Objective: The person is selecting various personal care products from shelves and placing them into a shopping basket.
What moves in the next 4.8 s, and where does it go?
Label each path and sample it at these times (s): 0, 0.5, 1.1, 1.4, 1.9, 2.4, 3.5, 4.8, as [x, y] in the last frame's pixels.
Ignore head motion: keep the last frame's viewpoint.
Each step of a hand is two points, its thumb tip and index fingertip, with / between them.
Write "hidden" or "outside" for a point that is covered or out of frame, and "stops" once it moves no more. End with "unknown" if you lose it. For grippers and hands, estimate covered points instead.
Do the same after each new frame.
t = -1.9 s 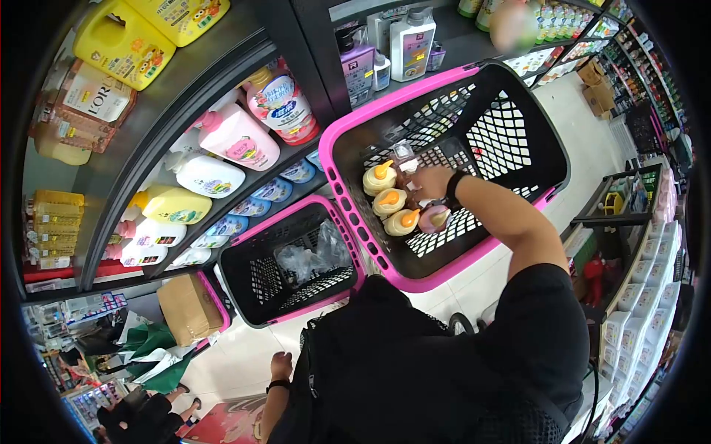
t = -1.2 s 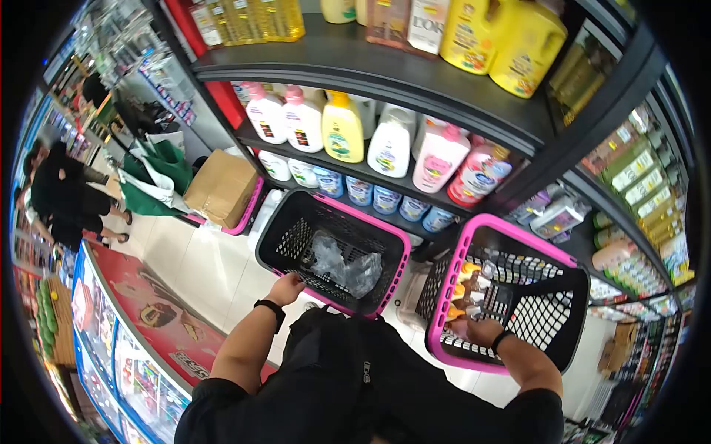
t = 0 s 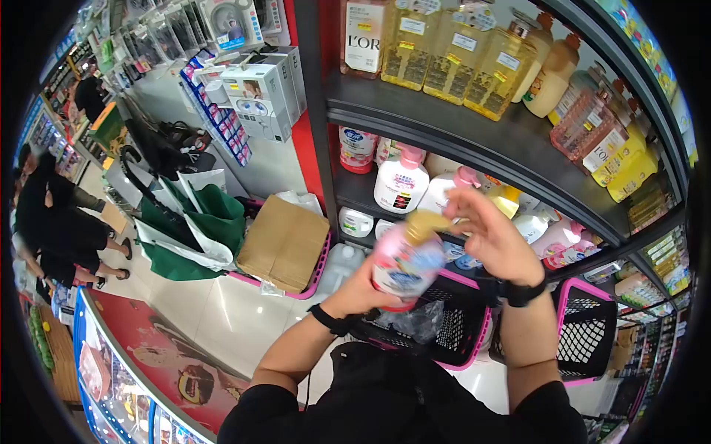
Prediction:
pink floral bottle with gold pump: [405, 264] [372, 196] [358, 167] [350, 159] [348, 160] [349, 161] stops
left hand: [404, 302]/[405, 252] [361, 232]/[364, 191] [322, 223]/[315, 204] [319, 200]/[304, 179] [337, 176]/[328, 146] [345, 178]/[339, 159] [345, 179]/[342, 164] [343, 188]/[331, 173]
right hand: [455, 250]/[450, 202] [360, 225]/[376, 186] [346, 185]/[369, 163] [339, 173]/[359, 156] [337, 173]/[356, 154] [342, 192]/[360, 178] [394, 200]/[425, 185] [434, 217]/[457, 209]

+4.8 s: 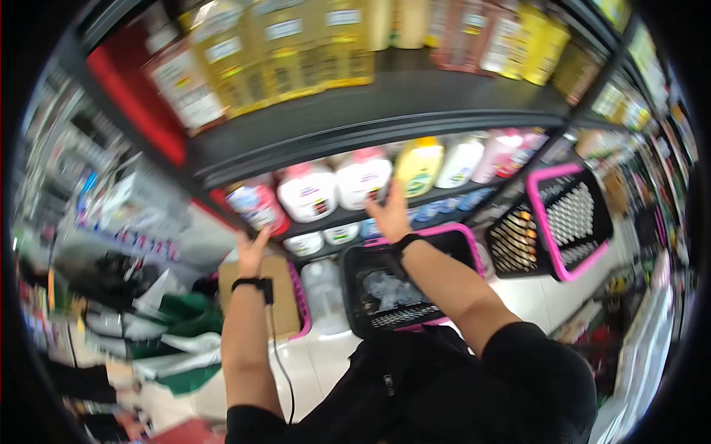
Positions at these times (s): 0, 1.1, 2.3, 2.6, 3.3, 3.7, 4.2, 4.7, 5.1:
clear pink bottle with clear pump: hidden hidden [583, 196] [614, 199] [555, 189] [276, 72] [175, 108] [172, 105] [171, 114]
left hand: [268, 229]/[251, 220] [407, 304]/[403, 306] [513, 253]/[506, 248] [587, 222]/[586, 192] [545, 224]/[523, 174] [184, 176]/[143, 176] [185, 151]/[175, 142] [184, 152]/[175, 142] [180, 154]/[177, 150]
right hand: [366, 204]/[383, 182] [570, 211]/[567, 202] [581, 194]/[579, 183] [624, 201]/[623, 182] [547, 221]/[531, 174] [290, 120]/[282, 54] [184, 129]/[201, 75] [187, 144]/[198, 91] [237, 176]/[235, 123]

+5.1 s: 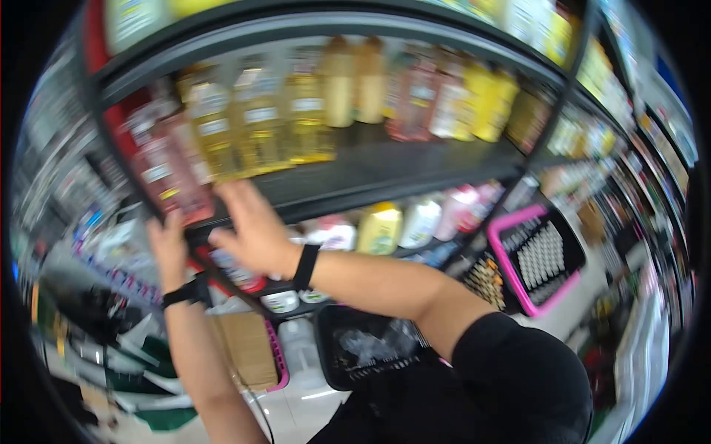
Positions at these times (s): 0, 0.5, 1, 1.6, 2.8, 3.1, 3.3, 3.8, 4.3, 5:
pink L'Oreal bottle with white pump: hidden hidden [507, 268] [516, 263] [463, 228] [304, 168] [249, 154] [227, 157] [220, 158] [220, 160]
left hand: [174, 210]/[171, 205] [274, 322]/[272, 320] [439, 334]/[433, 331] [478, 308]/[472, 303] [463, 264]/[431, 223] [226, 257]/[178, 242] [179, 229]/[131, 226] [222, 209]/[149, 215] [221, 212]/[151, 215] [315, 407]/[295, 402]
right hand: [222, 235]/[222, 193] [489, 281]/[492, 269] [505, 268]/[506, 259] [516, 262]/[515, 258] [461, 271]/[445, 224] [309, 210]/[306, 156] [253, 185]/[258, 146] [233, 187]/[240, 147] [230, 186]/[233, 155] [484, 277]/[483, 270]

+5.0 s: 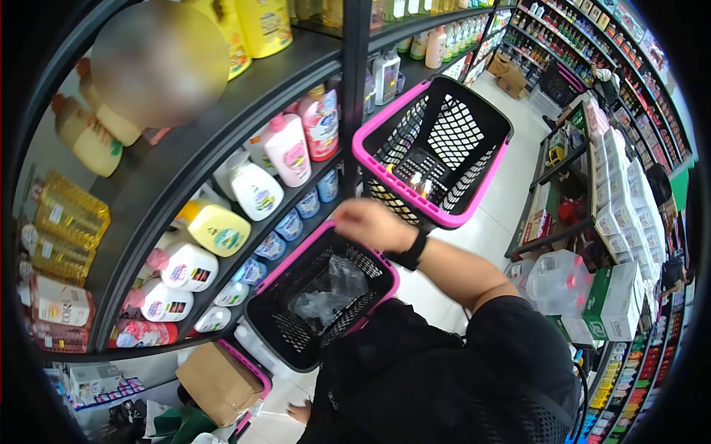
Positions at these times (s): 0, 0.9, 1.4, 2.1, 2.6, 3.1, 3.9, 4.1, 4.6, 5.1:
pink L'Oreal bottle with white pump: hidden [415, 173] [434, 131] [132, 295] [63, 271] stops
left hand: [297, 397]/[280, 401] [322, 315]/[315, 312] [420, 196]/[385, 158] [165, 329]/[124, 292] [101, 314]/[89, 308] [112, 312]/[96, 304] [162, 325]/[137, 318] [275, 351]/[264, 347] [342, 361]/[338, 363] [337, 338]/[331, 338]
right hand: [339, 227]/[335, 218] [415, 171]/[416, 166] [464, 113]/[459, 98] [178, 329]/[144, 278] [82, 286]/[68, 256] [80, 285]/[68, 252] [183, 279]/[171, 257] [329, 190]/[326, 181] [426, 195]/[418, 184] [428, 200]/[421, 197]

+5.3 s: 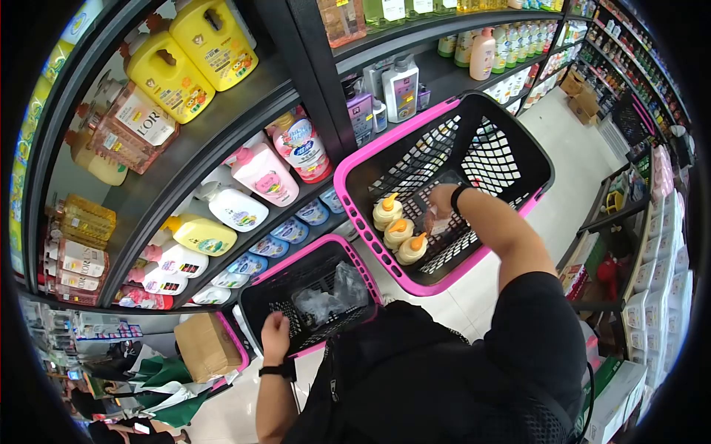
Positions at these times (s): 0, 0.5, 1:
pink L'Oreal bottle with white pump: [437, 219] [336, 231] [157, 286]
left hand: [287, 320]/[283, 315] [343, 270]/[309, 220] [177, 316]/[161, 285]
right hand: [437, 219]/[438, 210] [364, 230]/[348, 203] [181, 320]/[154, 267]

